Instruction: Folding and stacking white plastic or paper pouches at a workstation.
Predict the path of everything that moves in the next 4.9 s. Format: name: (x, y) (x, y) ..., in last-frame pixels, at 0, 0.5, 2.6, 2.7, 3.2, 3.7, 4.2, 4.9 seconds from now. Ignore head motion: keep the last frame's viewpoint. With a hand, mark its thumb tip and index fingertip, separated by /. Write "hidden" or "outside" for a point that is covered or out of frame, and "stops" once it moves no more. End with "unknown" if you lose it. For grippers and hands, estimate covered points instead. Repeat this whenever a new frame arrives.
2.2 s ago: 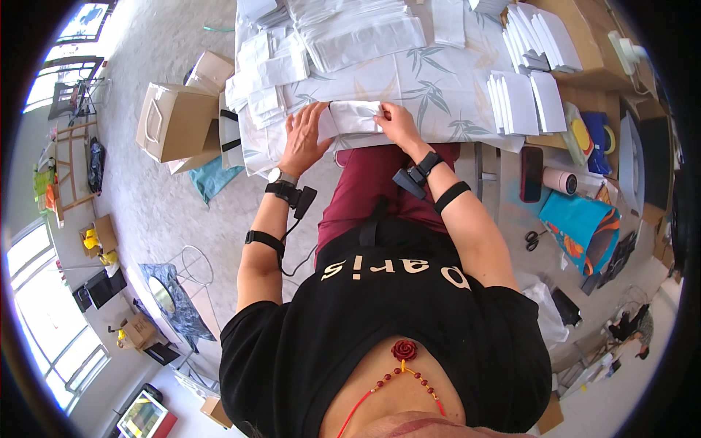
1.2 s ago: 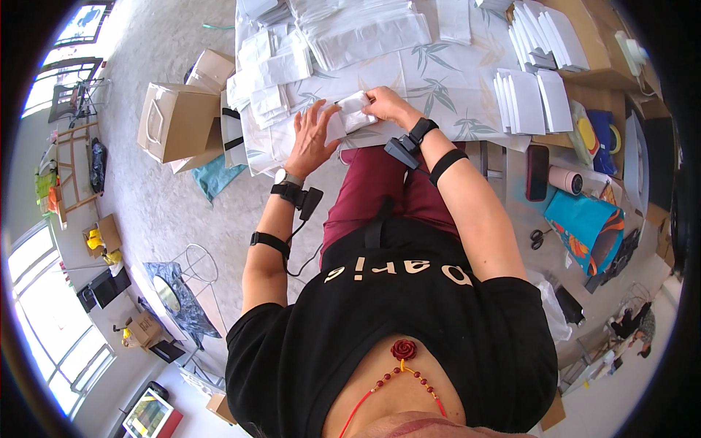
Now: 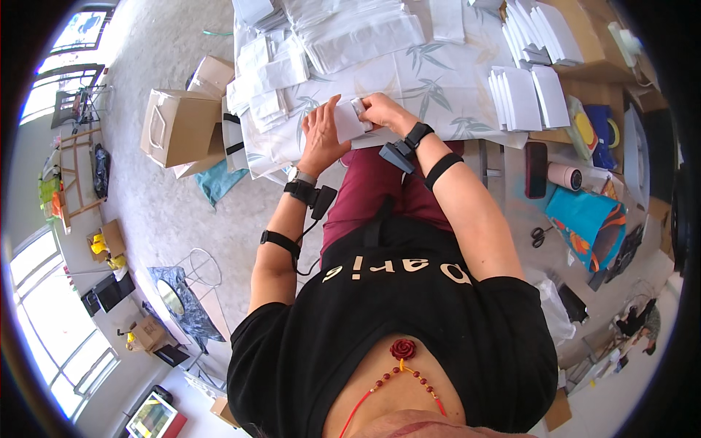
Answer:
small white cardboard box: (345, 122) (360, 123) (359, 104) (363, 98) (378, 105) (394, 154) (402, 190) (403, 194)
folded white pouch bundle: (360, 113) (377, 115) hidden hidden hidden hidden hidden hidden
left hand: (346, 139)/(337, 97) (361, 142)/(353, 98) (373, 122)/(342, 89) (376, 113)/(341, 82) (366, 116)/(356, 99) (378, 154)/(369, 126) (382, 172)/(381, 166) (385, 167)/(390, 165)
right hand: (355, 118)/(353, 117) (376, 111)/(376, 110) (369, 107)/(381, 86) (369, 106)/(382, 80) (386, 112)/(390, 84) (404, 154)/(414, 125) (418, 172)/(414, 164) (419, 171)/(416, 166)

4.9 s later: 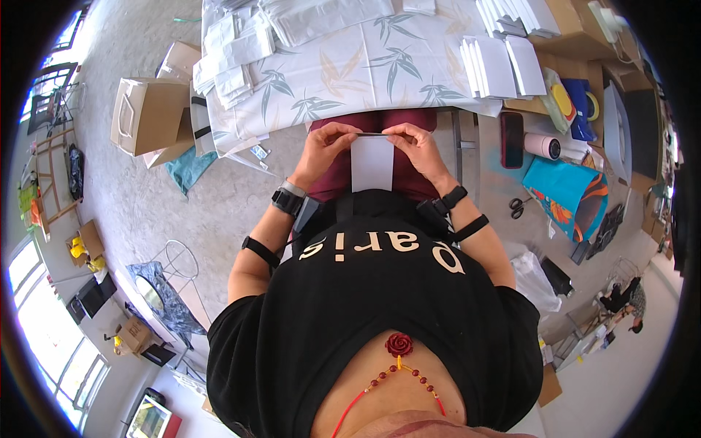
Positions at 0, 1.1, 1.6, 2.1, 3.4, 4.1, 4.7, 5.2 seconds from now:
small white cardboard box: (372, 163) (372, 164) (373, 164) (373, 163) (374, 166) (408, 32) (463, 12) (461, 10)
thin stack of long white pouches: (419, 5) (419, 5) (419, 5) (419, 5) (419, 5) (419, 5) (419, 5) outside
left hand: (353, 136)/(359, 133) (357, 140)/(360, 136) (363, 137)/(363, 135) (364, 138)/(364, 136) (359, 151)/(365, 142) (342, 120)/(339, 102) (412, 39)/(418, 25) (416, 14)/(417, 14)
right hand: (389, 139)/(385, 134) (387, 140)/(384, 135) (386, 138)/(385, 136) (386, 139)/(386, 137) (387, 152)/(386, 144) (440, 46)/(438, 45) (455, 27)/(455, 30) (438, 36)/(443, 39)

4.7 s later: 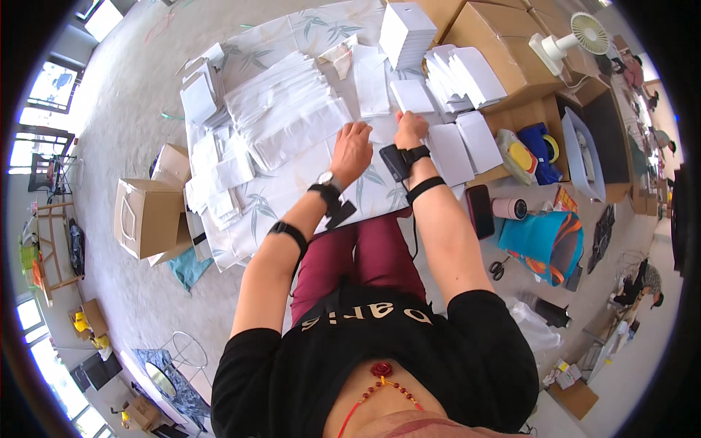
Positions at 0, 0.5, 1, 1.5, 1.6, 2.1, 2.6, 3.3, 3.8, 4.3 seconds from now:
thin stack of long white pouches: (370, 81) (367, 75) (367, 78) (334, 166) (326, 167) (312, 169) stops
long white pouch strip: hidden hidden hidden hidden hidden hidden (313, 163) (319, 202) (313, 207) (310, 208)
left hand: (368, 144)/(370, 129) (369, 112)/(370, 111) (358, 99)/(361, 95) (292, 187)/(302, 180) (282, 187)/(291, 179) (267, 187)/(280, 176) (302, 202)/(300, 192) (287, 207)/(277, 201) (353, 210)/(348, 197) (349, 197)/(346, 193)
right hand: (407, 111)/(408, 114) (392, 130)/(398, 129) (374, 161)/(370, 157) (366, 167)/(367, 162) (360, 170)/(367, 162) (340, 174)/(344, 160) (351, 157)/(352, 156) (362, 191)/(359, 191) (364, 183)/(357, 189) (365, 189)/(358, 192)

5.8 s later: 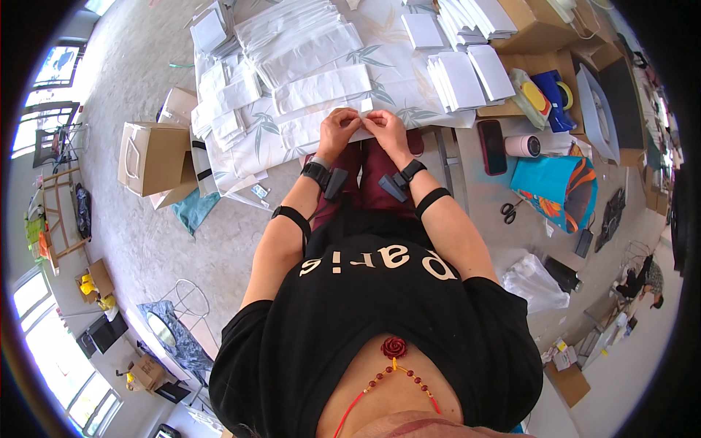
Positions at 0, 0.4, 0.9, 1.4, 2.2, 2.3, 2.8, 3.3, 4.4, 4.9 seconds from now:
long white pouch strip: (318, 127) (319, 127) (321, 127) (319, 127) (317, 128) (317, 128) (321, 128) (323, 128) (312, 122) (295, 136)
left hand: (358, 120)/(357, 117) (359, 119)/(357, 116) (362, 120)/(360, 117) (354, 117)/(353, 116) (348, 116)/(347, 112) (353, 118)/(349, 111) (360, 124)/(359, 112) (364, 126)/(357, 115) (227, 143)/(228, 141) (202, 161)/(204, 159)
right hand: (364, 118)/(366, 119) (366, 119)/(369, 120) (367, 119)/(370, 118) (371, 118)/(371, 119) (369, 116)/(371, 114) (369, 116)/(371, 112) (374, 114)/(366, 100) (373, 110)/(368, 108) (383, 114)/(387, 101) (334, 148)/(329, 118)

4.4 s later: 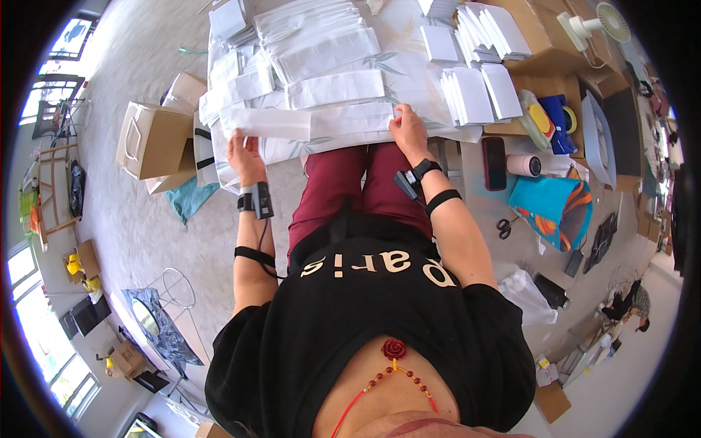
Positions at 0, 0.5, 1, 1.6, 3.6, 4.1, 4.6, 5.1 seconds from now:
long white pouch strip: (323, 122) (305, 133) (315, 122) (320, 121) stops
left hand: (235, 132)/(236, 131) (208, 148)/(209, 146) (291, 103)/(293, 98) (242, 113)/(247, 112) (249, 111)/(255, 110) stops
right hand: (393, 121)/(398, 109) (341, 150)/(340, 119) (328, 100)/(336, 96) (381, 120)/(386, 113) (381, 115)/(386, 113) stops

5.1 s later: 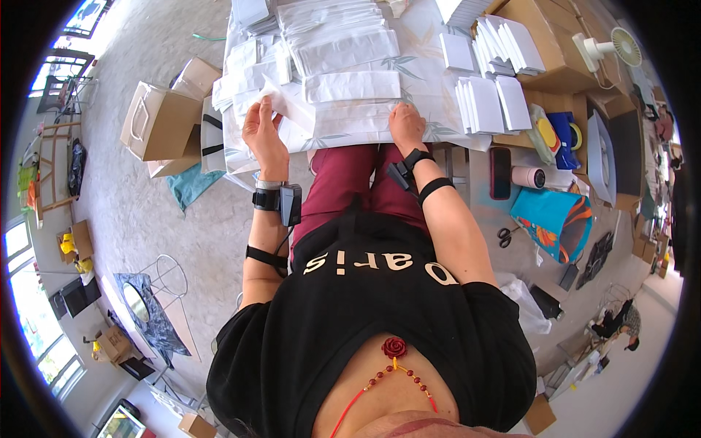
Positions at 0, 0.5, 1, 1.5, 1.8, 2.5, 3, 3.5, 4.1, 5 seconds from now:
long white pouch strip: (334, 119) (335, 120) (334, 119) (336, 118) (337, 119) (368, 108) (382, 115) stops
left hand: (262, 101)/(268, 100) (262, 101)/(267, 100) (262, 103)/(265, 103) (264, 101)/(267, 101) (287, 98)/(289, 94) (335, 136)/(310, 112) (337, 135)/(332, 118) (339, 134)/(335, 118) (341, 135)/(340, 117) (341, 134)/(340, 121)
right hand: (393, 111)/(397, 111) (399, 113)/(402, 110) (394, 109)/(397, 107) (399, 108)/(403, 104) (352, 94)/(370, 85) (407, 87)/(407, 83) (432, 103)/(432, 98) (440, 106)/(442, 98) stops

